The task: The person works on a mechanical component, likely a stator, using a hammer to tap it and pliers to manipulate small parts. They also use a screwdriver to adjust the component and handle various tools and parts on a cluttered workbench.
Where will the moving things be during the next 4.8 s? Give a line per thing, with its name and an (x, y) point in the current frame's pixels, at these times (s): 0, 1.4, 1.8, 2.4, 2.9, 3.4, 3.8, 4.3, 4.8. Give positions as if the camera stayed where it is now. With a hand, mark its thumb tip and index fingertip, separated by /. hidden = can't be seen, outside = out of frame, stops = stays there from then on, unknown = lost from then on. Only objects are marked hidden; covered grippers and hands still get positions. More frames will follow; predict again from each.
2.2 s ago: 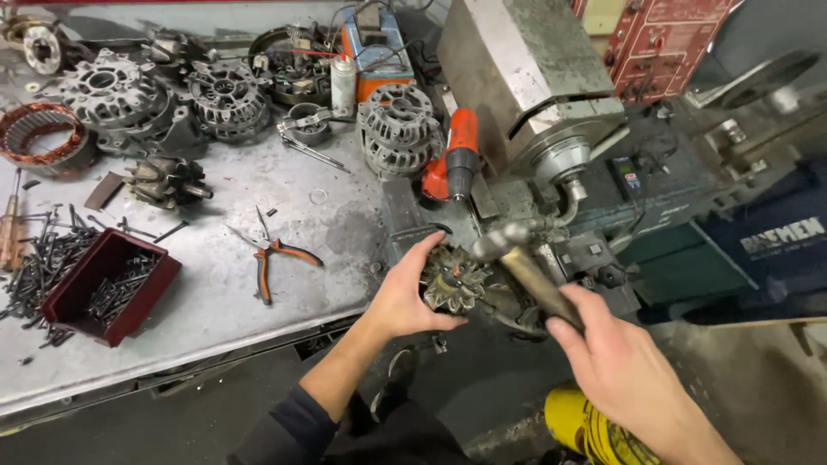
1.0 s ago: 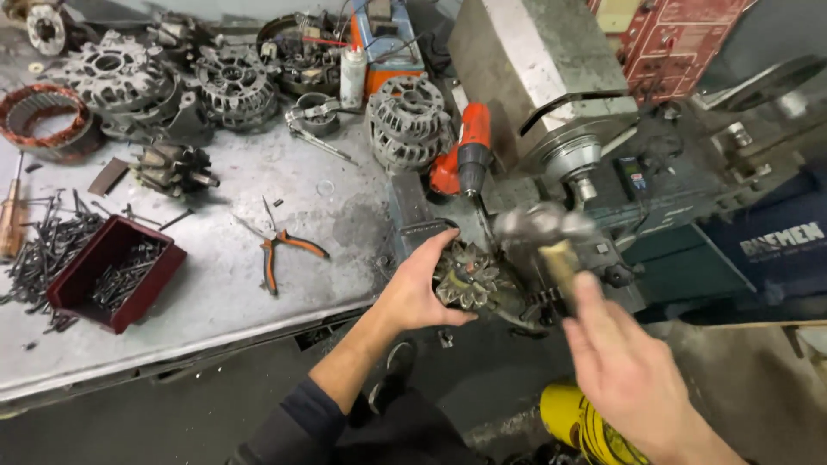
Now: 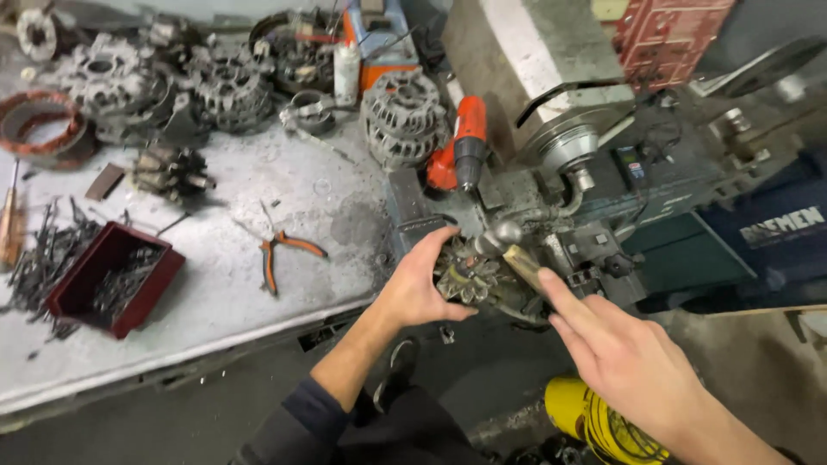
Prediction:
ball-peen hammer with wooden handle: (530, 273) (560, 277) (577, 282) (606, 277) (545, 287) (538, 292) (538, 290) (539, 283) (535, 273)
right hand: (561, 329)/(549, 270) (581, 328)/(572, 339) (597, 339)/(610, 365) (601, 327)/(617, 360) (564, 337)/(580, 365) (555, 337)/(582, 368) (571, 322)/(590, 365) (576, 314)/(585, 360) (582, 309)/(588, 357)

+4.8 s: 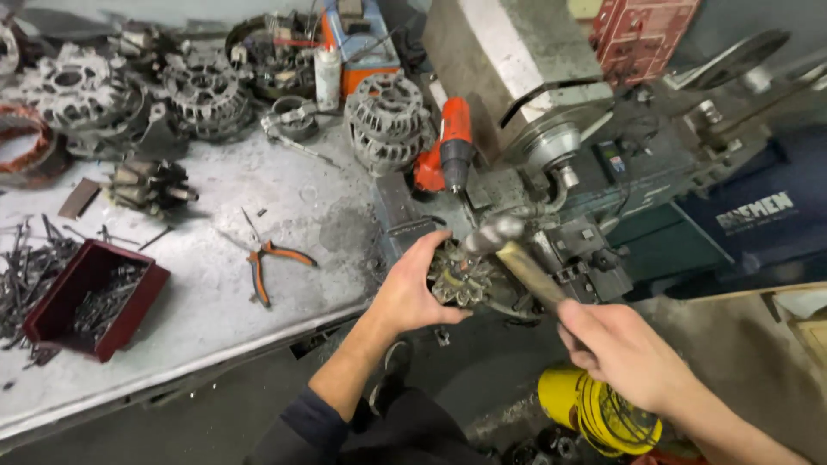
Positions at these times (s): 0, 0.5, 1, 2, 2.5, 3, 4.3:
ball-peen hammer with wooden handle: (526, 271) (556, 261) (535, 273) (493, 232) (476, 230) (471, 233) (466, 231)
alternator rotor with fan and copper slip rings: (459, 276) (462, 275) (466, 270) (470, 261) (484, 254) (491, 255) (468, 272)
left hand: (466, 313)/(450, 232) (465, 311)/(448, 231) (470, 308)/(452, 226) (476, 275)/(466, 249) (492, 277)/(482, 256) (502, 272)/(496, 251) (454, 249)/(460, 226)
right hand: (574, 306)/(582, 354) (579, 293)/(582, 347) (574, 301)/(582, 352) (501, 250)/(514, 255) (480, 241)/(493, 240) (472, 248)/(484, 234) (484, 237)/(486, 249)

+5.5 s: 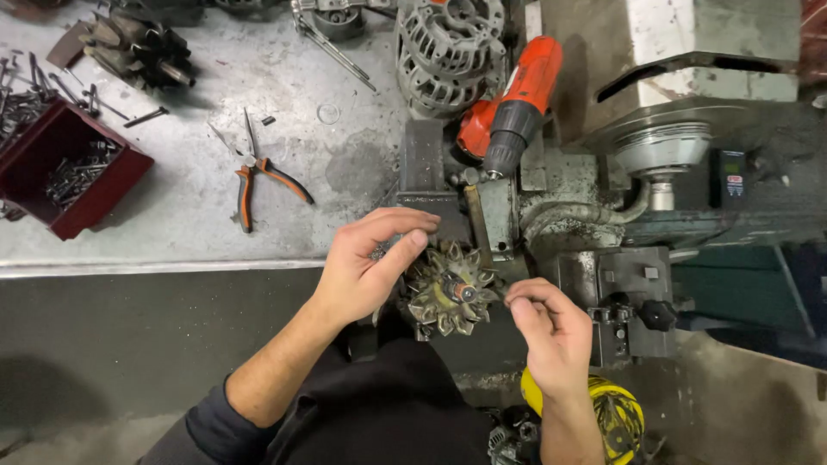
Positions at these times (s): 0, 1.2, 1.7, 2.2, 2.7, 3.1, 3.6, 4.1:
alternator rotor with fan and copper slip rings: (450, 289) (424, 271) (421, 249) (469, 254) (474, 260) (450, 283) (389, 230) (250, 278)
small thin dark hand tool: (501, 292) (476, 287) (534, 320) (538, 274) (517, 233) hidden hidden hidden
left hand: (422, 239)/(430, 232) (419, 327)/(427, 217) (407, 267)/(410, 228) (451, 269)/(452, 243) (456, 284)/(455, 261) (454, 316)/(441, 232) (341, 269)/(388, 162) (87, 393)/(227, 220)
right hand: (516, 304)/(511, 301) (459, 290)/(460, 261) (512, 307)/(517, 291) (520, 270)/(521, 260) (505, 234)/(502, 223) (472, 322)/(469, 228) (413, 291)/(457, 194) (299, 320)/(291, 300)

